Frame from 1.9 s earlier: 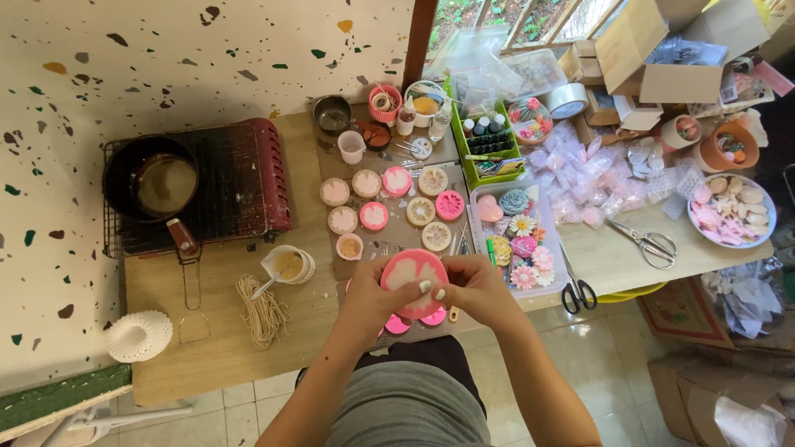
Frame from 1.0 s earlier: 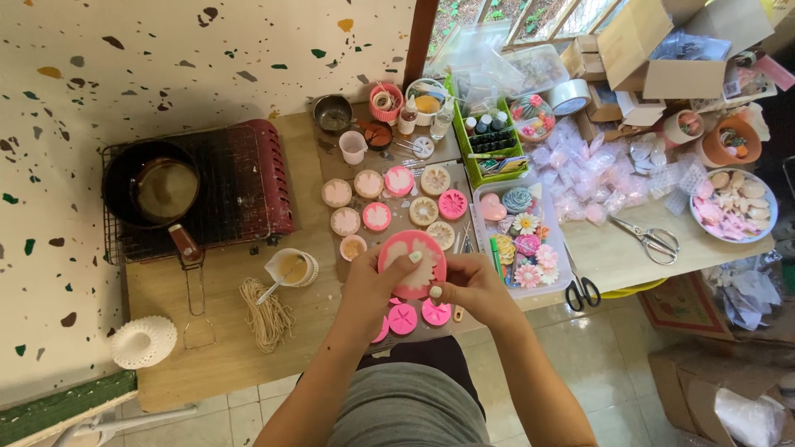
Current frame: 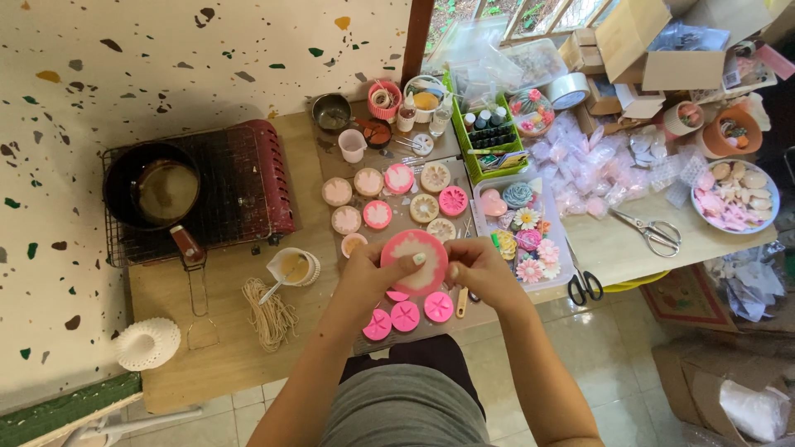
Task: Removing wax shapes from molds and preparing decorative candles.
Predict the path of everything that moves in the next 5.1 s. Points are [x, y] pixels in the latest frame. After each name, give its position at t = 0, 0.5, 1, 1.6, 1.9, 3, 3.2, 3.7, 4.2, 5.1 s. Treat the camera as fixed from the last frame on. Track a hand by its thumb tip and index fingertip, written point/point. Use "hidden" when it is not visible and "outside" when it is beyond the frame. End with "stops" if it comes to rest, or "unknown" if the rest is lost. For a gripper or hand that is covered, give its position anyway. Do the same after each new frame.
left hand: [420, 262]/[422, 258] [415, 252]/[422, 250] [402, 244]/[419, 250] [403, 245]/[415, 248] [406, 247]/[416, 245] [395, 237]/[410, 239] [395, 236]/[411, 237] [399, 239]/[411, 244] stops
right hand: [444, 272]/[434, 265] [445, 263]/[430, 258] [445, 283]/[433, 278] [437, 270]/[426, 266] [434, 276]/[426, 260] [426, 275]/[419, 272] [431, 271]/[420, 269] [418, 282]/[412, 265] [423, 287]/[414, 269] [457, 237]/[434, 238]

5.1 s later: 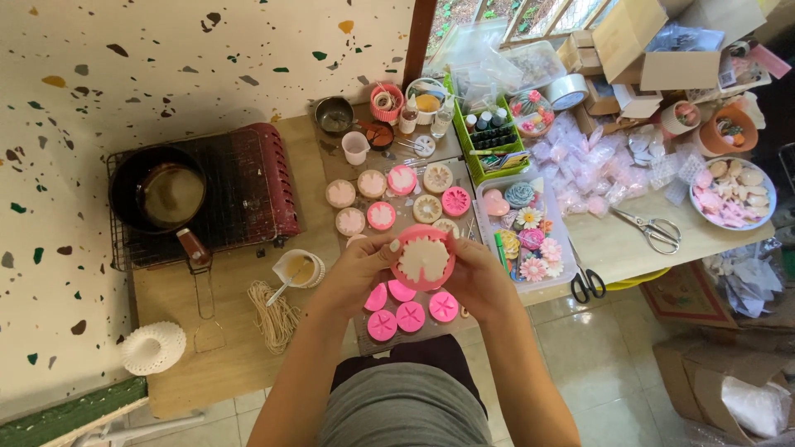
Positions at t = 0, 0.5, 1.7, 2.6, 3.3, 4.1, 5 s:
pink silicone flower mold: [422, 257] [412, 248] [413, 253] [423, 263] [425, 264] [404, 251] [343, 265]
white wax flower: [424, 258] [411, 249] [415, 255] [425, 267] [427, 262] [527, 259] [542, 255]
left hand: [394, 242]/[412, 246] [384, 229]/[404, 235] [393, 238]/[405, 241] [400, 235]/[418, 245] [402, 243]/[411, 249] [395, 253]/[389, 243] [325, 272]/[325, 267]
right hand: [456, 237]/[434, 238] [447, 245]/[422, 240] [441, 248]/[446, 220] [416, 291]/[427, 245] [421, 286]/[441, 228] [545, 255]/[524, 256] [511, 245]/[512, 241]

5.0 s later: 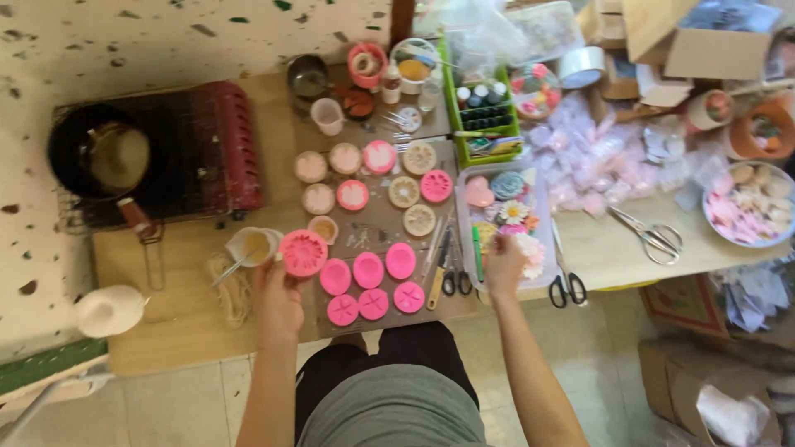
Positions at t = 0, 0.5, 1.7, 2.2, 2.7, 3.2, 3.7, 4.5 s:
pink silicone flower mold: [302, 252] [292, 270] [310, 286] [318, 329] [312, 346] [312, 372] [321, 367] [336, 358]
left hand: [280, 260]/[283, 253] [296, 281]/[293, 274] [319, 270]/[320, 253] [338, 268]/[347, 252] [356, 276]/[365, 253] [370, 289]/[377, 264] [379, 296]/[377, 272] [385, 298]/[381, 275]
right hand: [494, 242]/[496, 237] [365, 248]/[369, 245] [396, 284]/[395, 274] [401, 285]/[406, 248] [405, 286]/[411, 254] [402, 289]/[446, 274] [405, 289]/[447, 263] [404, 286]/[441, 257]

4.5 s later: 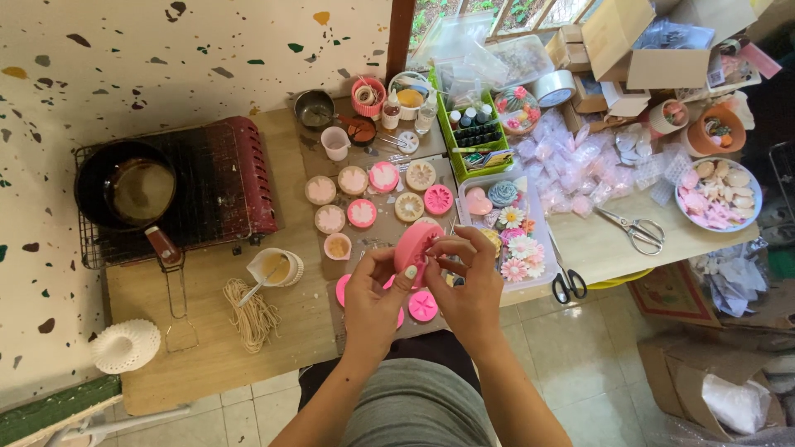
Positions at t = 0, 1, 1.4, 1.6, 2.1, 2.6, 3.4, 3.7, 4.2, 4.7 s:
pink silicone flower mold: [417, 253] [395, 268] [394, 244] [386, 244] [385, 243] [384, 228] stops
pink silicone flower mold: [361, 212] [361, 212] [361, 212] [361, 212] [361, 212] [361, 212] [358, 205] [362, 249] [413, 290] [415, 274]
pale pink wax flower: [361, 211] [361, 211] [361, 211] [361, 211] [361, 211] [361, 211] [356, 205] [362, 250] [412, 291] [415, 274]
left hand: [413, 269]/[406, 252] [380, 275]/[379, 269] [352, 283]/[353, 276] [326, 322]/[330, 315] [313, 350]/[319, 344] [295, 363]/[307, 372] [314, 322]/[329, 324] [356, 251]/[362, 246] [416, 292]/[417, 275] [418, 278]/[415, 261]
right hand: [428, 260]/[459, 229] [413, 271]/[411, 263] [399, 257]/[397, 258] [382, 255]/[380, 254] [386, 253]/[380, 254] [416, 217]/[410, 228] [356, 213]/[366, 214] [364, 277]/[374, 225] [427, 274]/[436, 280] [433, 270]/[435, 271]

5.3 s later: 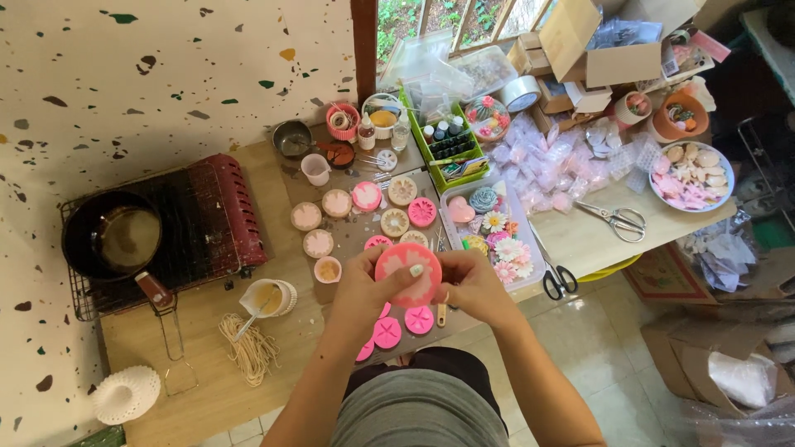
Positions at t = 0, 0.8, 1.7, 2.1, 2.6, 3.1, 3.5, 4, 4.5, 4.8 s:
pink silicone flower mold: [409, 274] [414, 284] [410, 254] [415, 256] [403, 246] [411, 245] [415, 251] [411, 258] stops
pale pink wax flower: [409, 274] [414, 287] [410, 255] [415, 257] [403, 247] [412, 245] [417, 251] [412, 261] stops
left hand: [416, 270]/[412, 257] [416, 279]/[421, 266] [406, 250]/[407, 244] [411, 249]/[413, 246] [404, 246]/[398, 235] [410, 245]/[405, 234] [410, 247]/[417, 241] [408, 244]/[407, 237] [410, 242]/[415, 239] [407, 239]/[419, 243]
right hand: [432, 291]/[417, 270] [438, 288]/[436, 287] [434, 260]/[420, 256] [432, 273]/[422, 267] [440, 219]/[445, 244] [450, 230]/[444, 235] [443, 249]/[436, 254] [432, 263]/[428, 262] [430, 270]/[424, 262] [428, 279]/[423, 268]

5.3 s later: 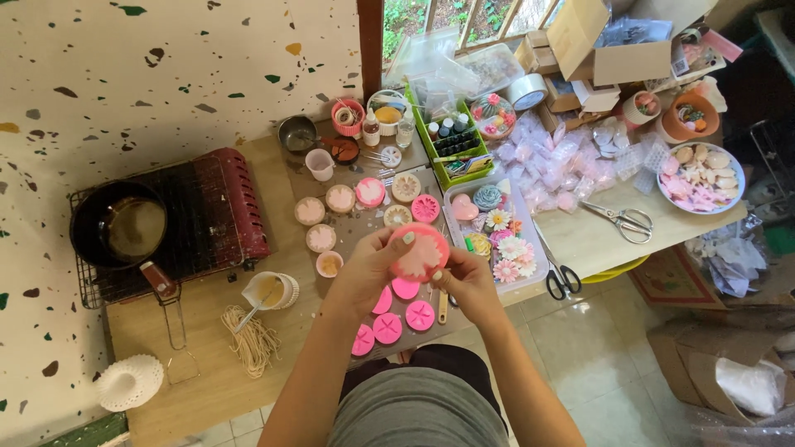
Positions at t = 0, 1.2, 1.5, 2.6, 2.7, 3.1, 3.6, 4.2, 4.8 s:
pink silicone flower mold: [417, 252] [429, 253] [427, 244] [444, 255] [443, 266] [447, 251] [412, 272] [513, 274] [480, 232]
pale pink wax flower: [417, 255] [430, 254] [426, 247] [457, 250] [473, 249] [510, 251] [506, 273] [541, 275] [560, 248]
left hand: [406, 235]/[417, 234] [401, 241]/[413, 241] [406, 236]/[413, 233] [426, 257]/[428, 253] [428, 264]/[430, 262] [439, 262]/[442, 250] [393, 276]/[397, 275] [494, 270]/[499, 269] [478, 254]/[478, 239]
right hand: [431, 278]/[426, 263] [455, 240]/[435, 239] [423, 267]/[443, 230] [441, 266]/[481, 235] [452, 259]/[490, 233] [530, 251]/[503, 240] [511, 275]/[513, 268] [555, 286]/[560, 260] [571, 255]/[580, 246]

